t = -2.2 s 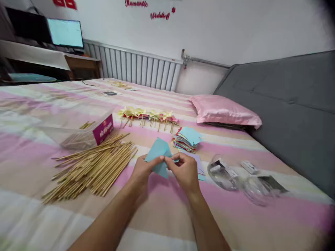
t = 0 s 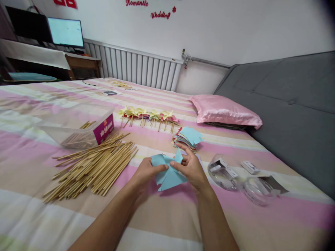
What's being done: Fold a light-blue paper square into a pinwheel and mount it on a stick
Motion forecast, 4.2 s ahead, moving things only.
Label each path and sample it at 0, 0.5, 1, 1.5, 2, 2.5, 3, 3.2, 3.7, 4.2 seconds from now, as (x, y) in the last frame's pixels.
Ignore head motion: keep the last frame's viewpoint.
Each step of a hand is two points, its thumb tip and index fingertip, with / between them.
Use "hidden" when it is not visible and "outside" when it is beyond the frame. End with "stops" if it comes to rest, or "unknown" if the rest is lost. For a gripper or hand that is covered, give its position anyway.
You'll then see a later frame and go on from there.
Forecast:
right hand: (170, 161)/(176, 144) (171, 161)/(176, 145) (168, 163)/(170, 163) (167, 165)/(167, 164) (167, 165)/(168, 163) (167, 167)/(168, 163) (168, 166)/(170, 162) (171, 163)/(172, 163) (171, 164)/(171, 166) (170, 163)/(172, 166)

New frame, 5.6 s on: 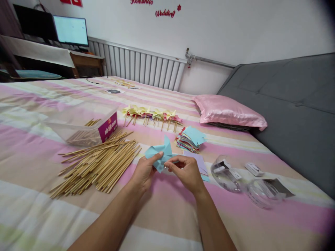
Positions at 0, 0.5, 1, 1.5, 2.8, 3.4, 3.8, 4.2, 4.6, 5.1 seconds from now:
light-blue paper pinwheel: (161, 154) (163, 154) (164, 154) (166, 155) (166, 155) (167, 154) (175, 157) (173, 164) (171, 166) (157, 156)
left hand: (165, 153)/(163, 153) (165, 153)/(164, 153) (167, 154)/(167, 154) (168, 155)/(168, 154) (169, 156)/(169, 155) (169, 155)/(168, 153) (168, 155)/(172, 157) (174, 161)/(171, 167) (174, 163)/(171, 166) (159, 152)/(156, 154)
right hand: (165, 163)/(165, 166) (168, 157)/(168, 160) (169, 155)/(171, 159) (170, 154)/(172, 160) (170, 155)/(172, 161) (169, 155)/(170, 157) (178, 154)/(178, 156) (173, 162)/(175, 164) (172, 163)/(171, 163) (170, 165)/(168, 160)

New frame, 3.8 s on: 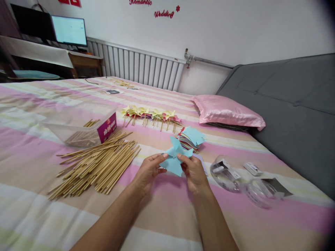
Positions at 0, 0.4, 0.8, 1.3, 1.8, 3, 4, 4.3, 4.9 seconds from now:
light-blue paper pinwheel: (174, 157) (173, 165) (170, 166) (156, 156) (157, 156) (164, 153) (165, 154) (155, 151) (158, 153)
left hand: (168, 155)/(171, 158) (173, 162)/(170, 167) (173, 163)/(170, 167) (158, 153)/(155, 154) (160, 153)/(156, 156) (166, 155)/(166, 159) (167, 154)/(166, 159) (158, 150)/(153, 160) (160, 152)/(156, 160)
right hand: (177, 154)/(177, 156) (172, 162)/(174, 165) (171, 163)/(170, 164) (169, 166)/(167, 160) (161, 168)/(159, 166) (167, 155)/(168, 163) (168, 156)/(169, 162) (178, 156)/(177, 154) (172, 167)/(169, 167)

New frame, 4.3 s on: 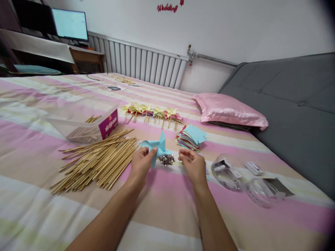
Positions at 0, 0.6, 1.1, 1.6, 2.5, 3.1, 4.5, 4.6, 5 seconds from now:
light-blue paper pinwheel: (157, 149) (160, 150) (160, 150) (160, 150) (161, 150) (161, 151) (166, 151) stops
small metal thumbtack: hidden hidden (175, 158) (175, 159) (176, 156) (175, 149) (168, 153) stops
left hand: (160, 147)/(155, 157) (162, 150)/(157, 157) (162, 150)/(159, 157) (162, 150)/(160, 158) (163, 149)/(160, 157) (162, 151)/(160, 158) (171, 153)/(167, 158) stops
right hand: (179, 153)/(179, 151) (173, 164)/(170, 165) (176, 157)/(176, 158) (176, 155)/(175, 154) (177, 154)/(176, 153) (178, 149)/(174, 147) (170, 154)/(169, 155) stops

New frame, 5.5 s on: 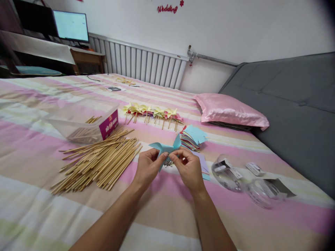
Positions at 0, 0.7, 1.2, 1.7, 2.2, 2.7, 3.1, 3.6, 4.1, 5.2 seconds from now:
light-blue paper pinwheel: (167, 151) (168, 153) (168, 153) (168, 153) (168, 153) (169, 153) (170, 153) (171, 153) (169, 154) (175, 152)
left hand: (170, 153)/(167, 159) (171, 154)/(168, 159) (172, 155)/(170, 156) (172, 156)/(170, 155) (171, 155)/(170, 156) (168, 156)/(167, 162) (168, 157)/(168, 161) (171, 157)/(170, 161) (171, 156)/(171, 157) (135, 155)/(134, 156)
right hand: (171, 154)/(171, 157) (171, 155)/(168, 152) (171, 155)/(168, 154) (171, 155)/(168, 152) (171, 155)/(168, 154) (170, 155)/(168, 153) (170, 155)/(167, 154) (172, 155)/(169, 151) (174, 153)/(170, 152) (176, 153)/(175, 150)

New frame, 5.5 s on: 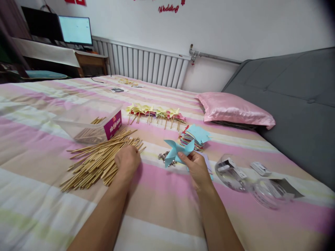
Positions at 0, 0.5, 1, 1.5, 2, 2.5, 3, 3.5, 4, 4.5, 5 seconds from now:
light-blue paper pinwheel: (178, 151) (179, 150) (179, 160) (176, 160) (174, 159) (174, 158) (177, 154) (186, 144) (191, 134) (189, 131) (198, 141)
thin wooden stick: hidden (150, 146) (162, 148) (167, 153) (167, 154) (167, 154) (163, 156) (169, 154) (170, 149) (168, 146) (175, 153)
left hand: (136, 153)/(137, 154) (150, 145)/(150, 147) (163, 150)/(163, 150) (167, 156)/(171, 153) (167, 157)/(171, 154) (166, 157)/(170, 156) (169, 157)/(171, 158) (171, 157)/(173, 160) (168, 153)/(169, 161) (165, 149)/(166, 158) (171, 156)/(170, 164)
right hand: (179, 152)/(178, 149) (180, 152)/(180, 149) (178, 159)/(178, 159) (177, 159)/(177, 157) (177, 158)/(177, 156) (177, 156)/(181, 156) (176, 155)/(178, 152) (188, 146)/(188, 142) (200, 141)/(199, 136) (205, 141)/(201, 138) (201, 141)/(199, 137)

